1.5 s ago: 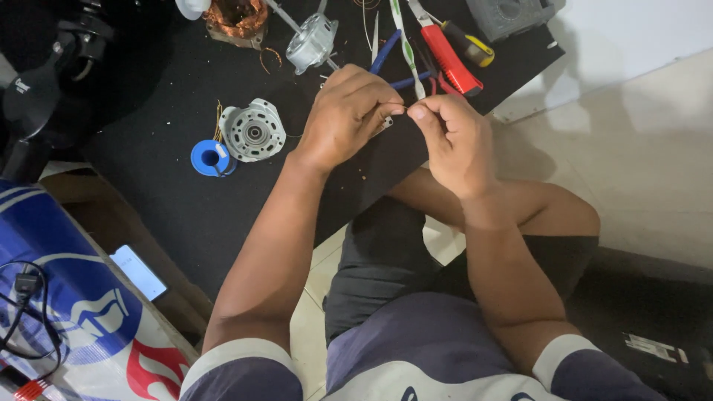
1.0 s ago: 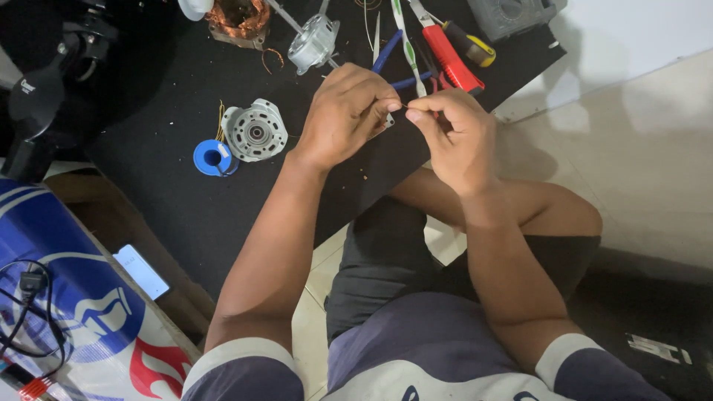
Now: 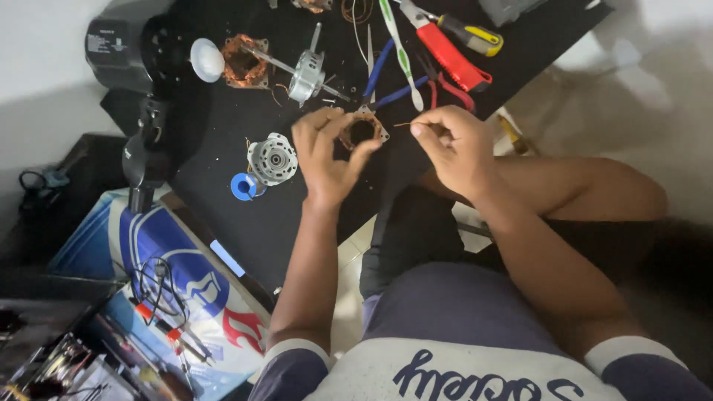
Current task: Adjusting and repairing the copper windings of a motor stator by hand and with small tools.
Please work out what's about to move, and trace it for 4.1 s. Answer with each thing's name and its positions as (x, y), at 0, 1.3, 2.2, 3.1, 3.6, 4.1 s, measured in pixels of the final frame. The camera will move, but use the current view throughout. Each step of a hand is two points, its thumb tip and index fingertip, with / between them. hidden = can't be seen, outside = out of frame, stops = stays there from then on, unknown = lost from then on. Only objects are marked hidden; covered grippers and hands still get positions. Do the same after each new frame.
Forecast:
small motor stator with copper windings: (361, 130) (366, 154) (374, 158) (377, 157) (359, 153) (335, 157)
thin copper wire strand: (403, 124) (401, 154) (402, 159) (396, 165) hidden hidden
left hand: (383, 143)/(351, 114) (390, 177)/(345, 130) (398, 178)/(357, 136) (381, 161)/(379, 161) (365, 152)/(358, 155) (341, 167)/(337, 166)
right hand: (417, 128)/(415, 125) (411, 151)/(416, 158) (408, 168)/(417, 165) (404, 161)/(410, 171) (381, 175)/(385, 171) (351, 155)/(342, 158)

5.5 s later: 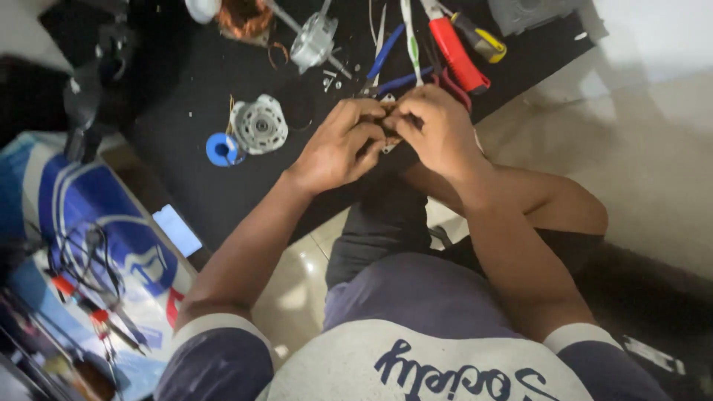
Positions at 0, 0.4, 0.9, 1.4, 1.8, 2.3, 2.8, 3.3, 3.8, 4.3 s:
small motor stator with copper windings: (388, 125) (400, 117) (401, 86) (382, 102) (395, 120) (401, 119) (402, 121) (398, 119) (390, 116) (383, 112)
left hand: (383, 145)/(379, 137) (390, 129)/(386, 129) (390, 113)/(391, 107) (370, 128)/(370, 121) (384, 124)/(384, 124) (390, 132)/(390, 135) (396, 139)/(396, 142) (394, 145)/(397, 132) (391, 138)/(391, 127) (376, 137)/(386, 118)
right hand: (393, 121)/(401, 116) (400, 117)/(409, 119) (401, 93)/(410, 94) (392, 109)/(398, 107) (399, 120)/(408, 121) (398, 119)/(410, 121) (402, 123)/(412, 122) (401, 124)/(410, 124) (406, 125)/(417, 124) (551, 161)/(558, 155)

